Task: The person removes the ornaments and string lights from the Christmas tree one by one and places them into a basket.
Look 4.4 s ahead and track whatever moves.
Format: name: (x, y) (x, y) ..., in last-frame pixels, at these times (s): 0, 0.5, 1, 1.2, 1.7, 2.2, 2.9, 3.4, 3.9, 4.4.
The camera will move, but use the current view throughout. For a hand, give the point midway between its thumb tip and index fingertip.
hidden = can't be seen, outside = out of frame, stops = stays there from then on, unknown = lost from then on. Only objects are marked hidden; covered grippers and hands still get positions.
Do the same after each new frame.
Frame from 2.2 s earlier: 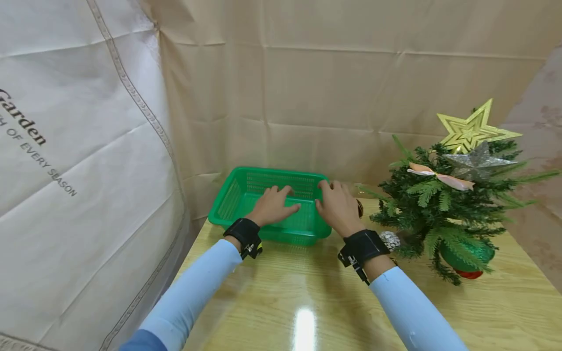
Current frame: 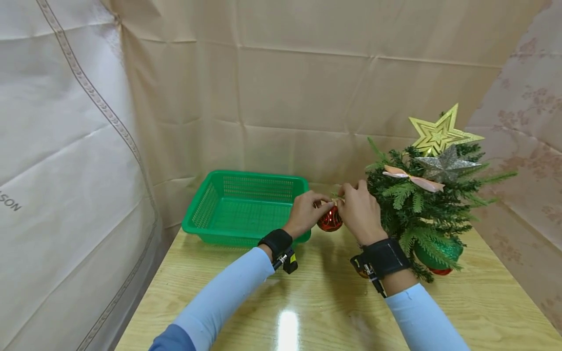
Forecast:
red bauble with gold swirls: (330, 218) (328, 213) (324, 211) (324, 211) (321, 210) (317, 209) (310, 210) (303, 211) (300, 210) (295, 213)
left hand: (334, 204) (328, 197) (324, 196) (323, 196) (318, 194) (314, 193) (308, 194) (300, 194) (295, 193) (292, 195)
right hand: (340, 198) (340, 196) (338, 198) (338, 198) (338, 196) (308, 234) (299, 239) stops

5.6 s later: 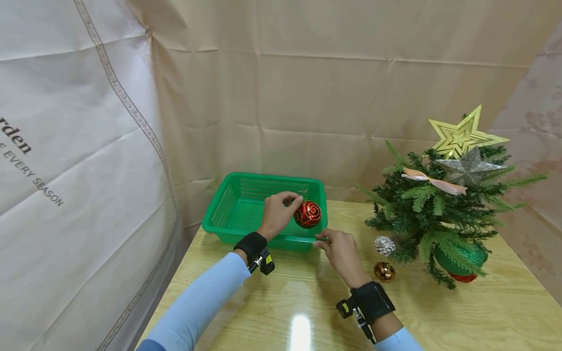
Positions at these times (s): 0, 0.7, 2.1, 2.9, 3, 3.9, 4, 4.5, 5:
red bauble with gold swirls: (307, 214) (304, 217) (300, 221) (298, 224) (298, 224) (295, 227) stops
left hand: (303, 198) (299, 201) (296, 204) (296, 208) (296, 208) (294, 212) (294, 213) (293, 216) (293, 218)

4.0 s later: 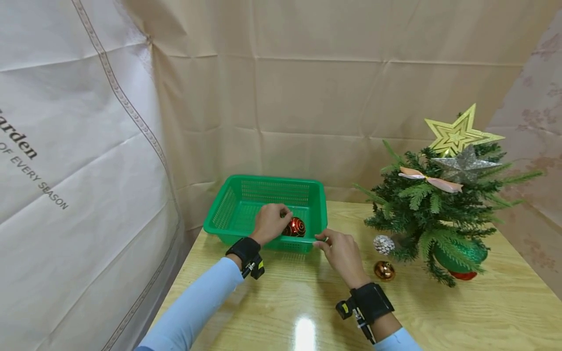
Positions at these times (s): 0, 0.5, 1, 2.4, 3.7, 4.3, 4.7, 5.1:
left hand: (294, 214) (292, 217) (293, 219) (294, 219) (346, 231) (389, 237) stops
right hand: (315, 241) (315, 240) (315, 241) (315, 241) (400, 229) (398, 229) (398, 232) (397, 234)

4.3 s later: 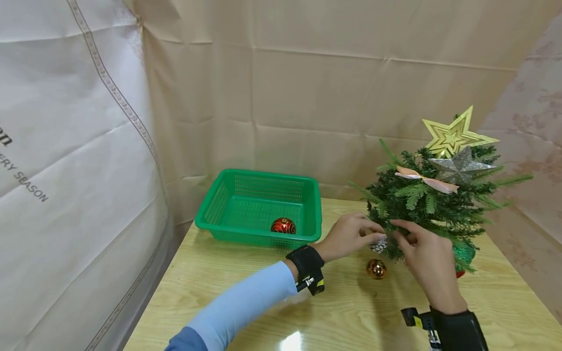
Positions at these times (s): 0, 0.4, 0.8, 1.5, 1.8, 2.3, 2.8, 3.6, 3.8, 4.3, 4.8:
white frosted pine cone ornament: (378, 245) (380, 248) (378, 246) (369, 237) (364, 235) (343, 227) (326, 221) (318, 219) (317, 219) (310, 216) (305, 218)
left hand: (384, 236) (384, 241) (384, 240) (372, 231) (365, 229) (345, 220) (325, 215) (317, 212) (316, 212) (309, 209) (304, 211)
right hand: (394, 228) (393, 231) (392, 233) (392, 235) (391, 231) (369, 232) (322, 248) (314, 243) (314, 243) stops

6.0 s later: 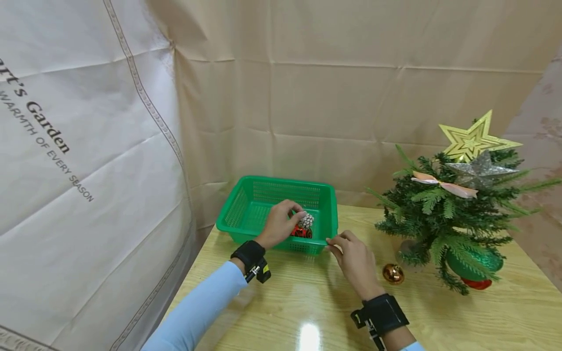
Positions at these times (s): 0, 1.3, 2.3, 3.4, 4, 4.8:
white frosted pine cone ornament: (306, 221) (289, 221) (282, 222) (278, 228) stops
left hand: (305, 214) (288, 216) (282, 216) (279, 222) stops

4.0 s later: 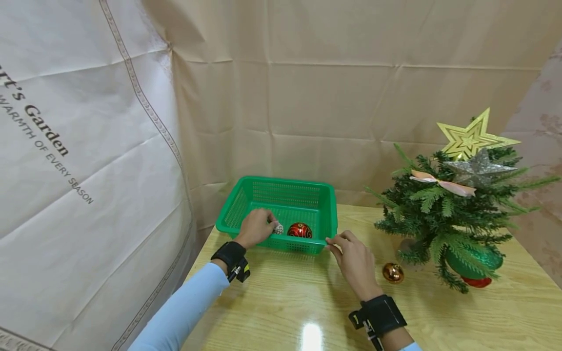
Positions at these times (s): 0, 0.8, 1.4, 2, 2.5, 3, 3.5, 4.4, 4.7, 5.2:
small shiny gold bauble: (393, 273) (393, 273) (393, 273) (393, 273) (393, 273) (393, 276) (390, 279) (388, 273) (384, 274) (380, 272)
left hand: (279, 225) (278, 226) (285, 223) (339, 233) (391, 260) (399, 268) (399, 270) (391, 263) (386, 263) (383, 261)
right hand: (326, 244) (326, 244) (336, 248) (400, 248) (408, 260) (408, 262) (406, 263) (402, 264) stops

